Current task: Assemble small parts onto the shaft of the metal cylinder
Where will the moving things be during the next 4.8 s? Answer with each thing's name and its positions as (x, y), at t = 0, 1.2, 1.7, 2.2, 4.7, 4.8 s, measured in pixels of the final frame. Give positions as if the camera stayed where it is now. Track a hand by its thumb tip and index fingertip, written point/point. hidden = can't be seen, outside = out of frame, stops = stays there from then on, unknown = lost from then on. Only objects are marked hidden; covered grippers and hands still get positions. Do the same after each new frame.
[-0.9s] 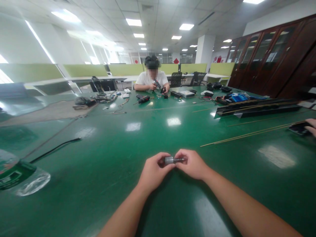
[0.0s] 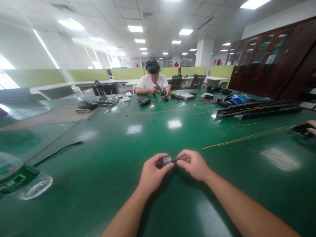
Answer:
metal cylinder with shaft: (167, 161) (139, 162) hidden hidden (114, 201) (146, 179)
left hand: (173, 164)/(169, 157) (147, 167)/(143, 159) unknown
right hand: (178, 162)/(178, 160) (180, 151)/(183, 163) (180, 150)/(184, 167) (175, 162)/(183, 170) (172, 170)/(177, 172) (172, 170)/(176, 172)

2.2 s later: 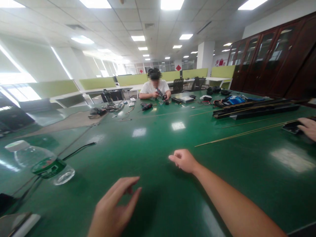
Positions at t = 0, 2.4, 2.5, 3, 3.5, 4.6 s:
metal cylinder with shaft: hidden (121, 184) (144, 169) (163, 162) (164, 158) (162, 157)
left hand: (146, 190)/(147, 175) (129, 188)/(126, 178) (151, 173)/(149, 166) (169, 165)/(168, 158) (169, 163)/(167, 158) (166, 159)/(164, 152)
right hand: (169, 157)/(176, 164) (167, 163)/(171, 166) (167, 164)/(171, 166) (171, 165)/(172, 166) (168, 166)/(172, 167) (169, 162)/(168, 155)

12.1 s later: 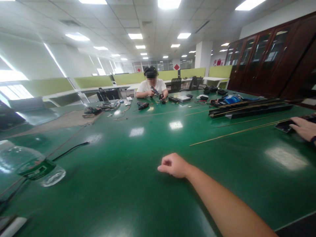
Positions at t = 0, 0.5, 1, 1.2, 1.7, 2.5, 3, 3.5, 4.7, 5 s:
metal cylinder with shaft: hidden hidden (111, 177) (150, 156) (156, 157) (158, 160) (159, 160) (159, 158) (156, 156) (155, 155)
right hand: (157, 170)/(164, 171) (157, 172)/(163, 172) (158, 169)/(164, 171) (163, 162)/(164, 162) (164, 155)/(163, 152) (164, 159)/(164, 161) (164, 160)/(164, 162) (165, 159)/(164, 162) (165, 156)/(165, 157) (166, 156)/(165, 156)

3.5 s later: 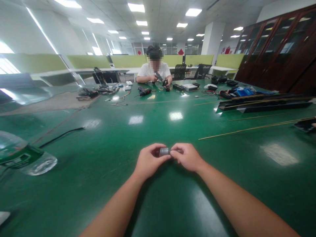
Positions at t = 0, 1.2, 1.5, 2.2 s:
metal cylinder with shaft: (164, 151) (161, 149) (160, 147) (155, 144)
left hand: (170, 156)/(166, 149) (168, 152)/(163, 145) (167, 151)/(162, 144) (162, 146)/(156, 142)
right hand: (171, 152)/(171, 155) (172, 150)/(171, 150) (173, 149)/(171, 149) (177, 142)/(175, 143)

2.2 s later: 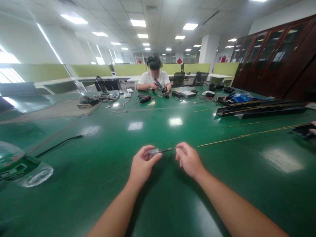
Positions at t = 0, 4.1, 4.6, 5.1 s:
metal cylinder with shaft: (155, 152) outside stops
right hand: (177, 149)/(175, 150) (173, 158)/(172, 161) (173, 158)/(173, 161) (171, 158)/(171, 162)

